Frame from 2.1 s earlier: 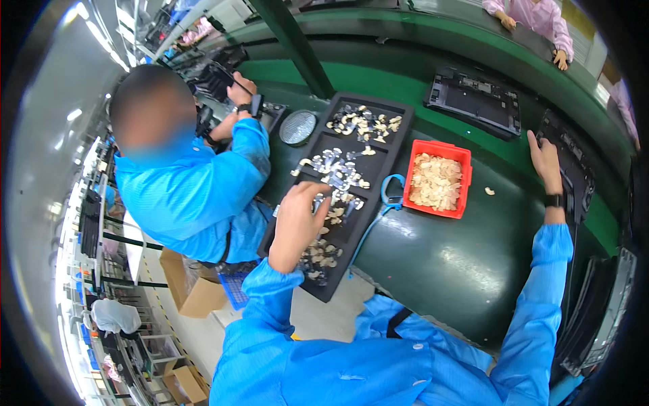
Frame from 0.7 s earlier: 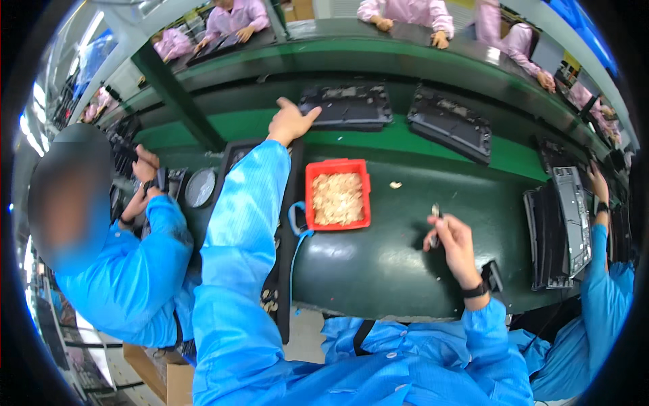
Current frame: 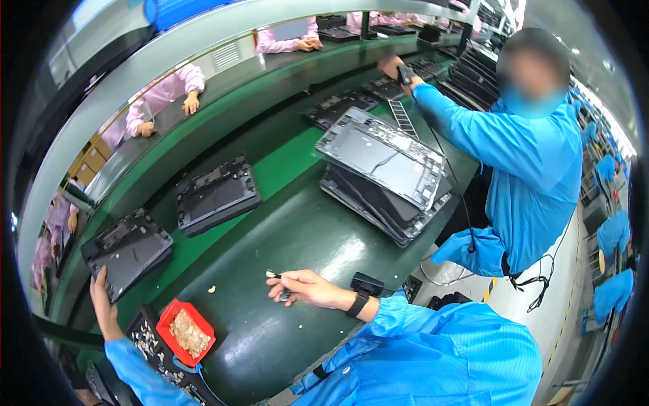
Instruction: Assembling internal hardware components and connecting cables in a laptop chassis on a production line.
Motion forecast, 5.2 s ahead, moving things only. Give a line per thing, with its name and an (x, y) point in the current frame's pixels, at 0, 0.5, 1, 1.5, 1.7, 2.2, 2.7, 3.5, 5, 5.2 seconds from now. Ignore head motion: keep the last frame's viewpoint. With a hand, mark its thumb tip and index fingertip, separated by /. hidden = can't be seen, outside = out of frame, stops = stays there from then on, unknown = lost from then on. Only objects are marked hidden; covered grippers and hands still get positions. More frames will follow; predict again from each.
gray laptop chassis: (129, 252) (304, 311) (315, 301) (315, 301) (315, 301) (315, 301) (315, 301) (315, 301) (318, 322) (318, 321)
small black flex cable: (279, 284) (368, 271) (316, 309) (272, 343) (276, 316) hidden hidden (297, 315) (331, 283) (331, 283)
left hand: (101, 269)/(103, 263) (273, 343)/(254, 334) (314, 316)/(306, 307) (255, 341)/(257, 338) (186, 339)/(166, 334) (283, 317)/(279, 309) (273, 333)/(269, 324) (288, 317)/(294, 315) (326, 300)/(319, 286) (326, 301)/(319, 287)
right hand: (281, 276)/(268, 279) (374, 266)/(367, 264) (326, 312)/(315, 307) (283, 338)/(272, 337) (288, 319)/(273, 314) (291, 315)/(278, 313) (291, 343)/(287, 346) (304, 311)/(293, 302) (332, 276)/(333, 275) (331, 276)/(332, 275)

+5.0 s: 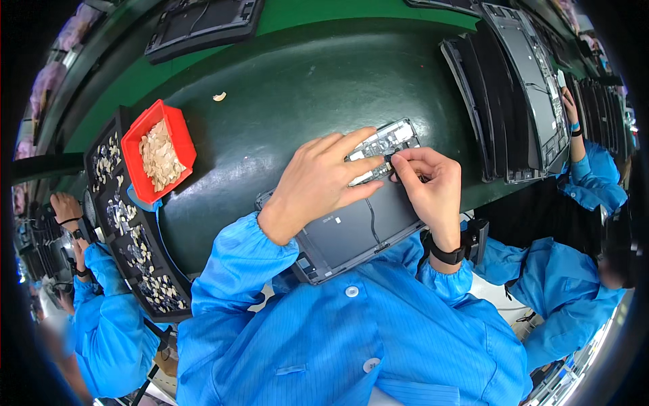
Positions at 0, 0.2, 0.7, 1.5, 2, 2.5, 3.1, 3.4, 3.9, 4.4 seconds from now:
gray laptop chassis: (345, 206) (346, 205) (345, 204) (354, 196) stops
small black flex cable: (391, 166) (391, 167) (390, 166) (424, 173) (426, 175) (423, 178) (427, 165) stops
left hand: (373, 185)/(377, 163) (372, 186)/(376, 163) (376, 184)/(380, 163) (409, 192)/(415, 179) (410, 190)/(418, 176) (413, 188)/(419, 178) stops
right hand: (397, 159)/(396, 158) (395, 158)/(394, 158) (394, 156)/(393, 156) (452, 158)/(451, 151) (433, 170)/(430, 158) (433, 170)/(431, 157) (444, 159)/(442, 148) stops

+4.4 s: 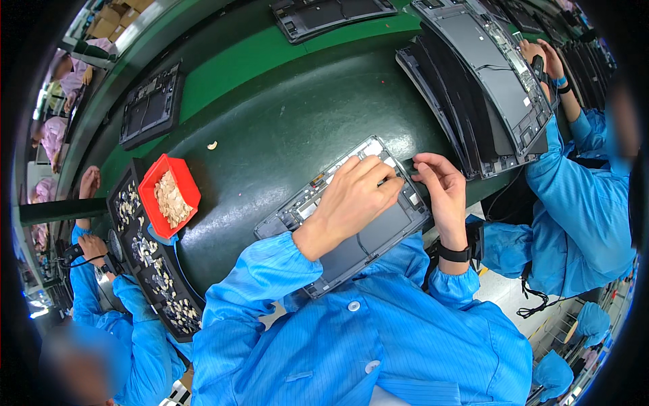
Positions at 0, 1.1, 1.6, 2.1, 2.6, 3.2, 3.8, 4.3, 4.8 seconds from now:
gray laptop chassis: (343, 215) (330, 217) (292, 226) (124, 115) stops
gray laptop chassis: (334, 16) (334, 16) (334, 16) (334, 16) (304, 10) (257, 42) (321, 96) (329, 172) (329, 172)
small black flex cable: hidden hidden hidden hidden hidden hidden hidden (251, 214) (304, 202)
left hand: (392, 197)/(398, 187) (412, 236)/(399, 185) (389, 232)/(389, 188) (302, 243)/(287, 218) (307, 244)/(300, 224) (171, 262)/(163, 256) (151, 244)/(147, 242) (242, 228)/(248, 229) (300, 218)/(284, 198)
right hand: (420, 166)/(415, 156) (406, 168)/(405, 162) (410, 169)/(402, 154) (234, 43)/(250, 28) (348, 7)/(368, 6) (306, 38)/(334, 27) (391, 102)/(401, 78) (315, 220)/(302, 196) (314, 209)/(307, 194)

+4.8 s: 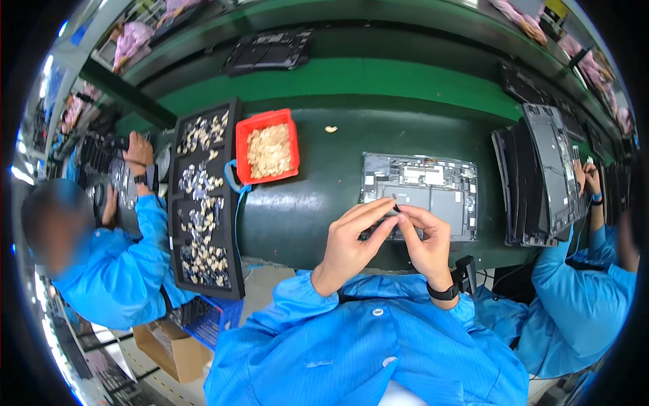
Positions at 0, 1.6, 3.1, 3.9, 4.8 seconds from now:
gray laptop chassis: (420, 197) (420, 197) (420, 197) (420, 197) (400, 242)
small black flex cable: (396, 209) (359, 211) (365, 200) (440, 208) (439, 214)
left hand: (389, 219)/(386, 198) (351, 214)/(351, 201) (279, 159)/(273, 151) (427, 207)/(425, 183) (424, 230)/(430, 212)
right hand: (401, 218)/(398, 204) (373, 222)/(363, 209) (382, 216)/(378, 203) (449, 204)/(444, 189) (444, 209)/(444, 209)

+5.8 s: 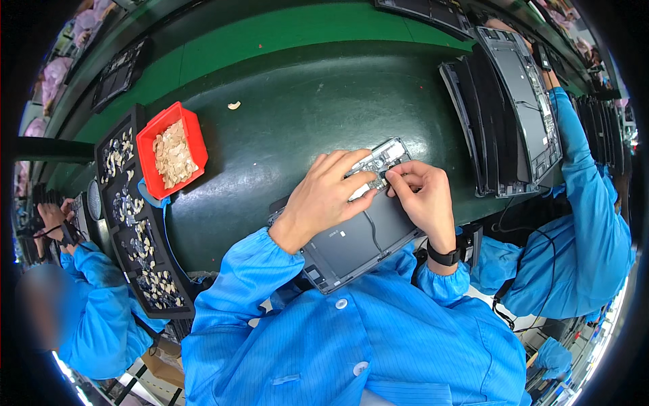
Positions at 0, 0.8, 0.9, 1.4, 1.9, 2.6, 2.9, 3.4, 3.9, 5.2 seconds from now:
gray laptop chassis: (347, 216) (350, 217) (351, 217) (352, 213) (352, 213) (352, 213) (352, 213) (352, 213) (345, 206) (170, 28)
gray laptop chassis: (424, 12) (424, 12) (424, 12) (424, 12) (424, 12) (424, 12) (424, 12) (424, 12) (424, 12) outside
small black flex cable: (387, 183) (389, 183) (393, 182) (419, 182) (423, 176) (421, 177) (420, 183) (418, 184) hidden hidden
left hand: (369, 194)/(371, 180) (374, 190)/(380, 180) (377, 190)/(383, 179) (408, 196)/(410, 184) (406, 199)/(409, 191) (409, 195)/(412, 187) (412, 196)/(414, 188) (411, 198)/(413, 190) (408, 242)/(406, 190) (345, 237)/(348, 214)
right hand: (391, 174)/(391, 177) (393, 170)/(391, 175) (398, 171)/(395, 176) (425, 174)/(420, 181) (436, 173)/(432, 170) (432, 174)/(429, 170) (426, 179)/(423, 176) (424, 180)/(423, 180) (417, 180)/(422, 179) (408, 19)/(429, 28)

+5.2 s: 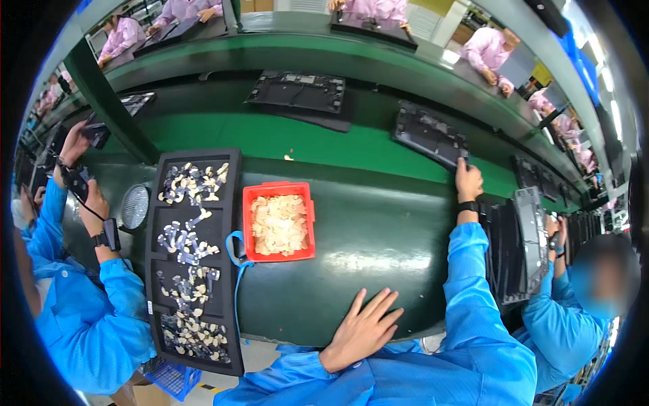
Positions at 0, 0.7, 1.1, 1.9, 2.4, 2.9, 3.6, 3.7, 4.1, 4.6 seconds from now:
gray laptop chassis: (432, 135) (419, 135) (385, 166) (392, 153) (389, 162) (382, 181) (383, 195) (382, 192) (386, 184) (390, 186)
left hand: (395, 328)/(400, 311) (382, 353)/(391, 340) (312, 368)/(296, 356) (335, 315)/(332, 310) (316, 398)/(313, 399) (272, 380)/(273, 378) (241, 385)/(246, 383) (241, 388)/(246, 385) (239, 385)/(243, 380) (234, 377)/(238, 371)
right hand: (458, 159)/(468, 167) (457, 155)/(450, 149) (441, 159)/(434, 152) (451, 154)/(443, 152) (444, 154)/(437, 152) (430, 156)/(421, 148) (439, 167)/(430, 158) stops

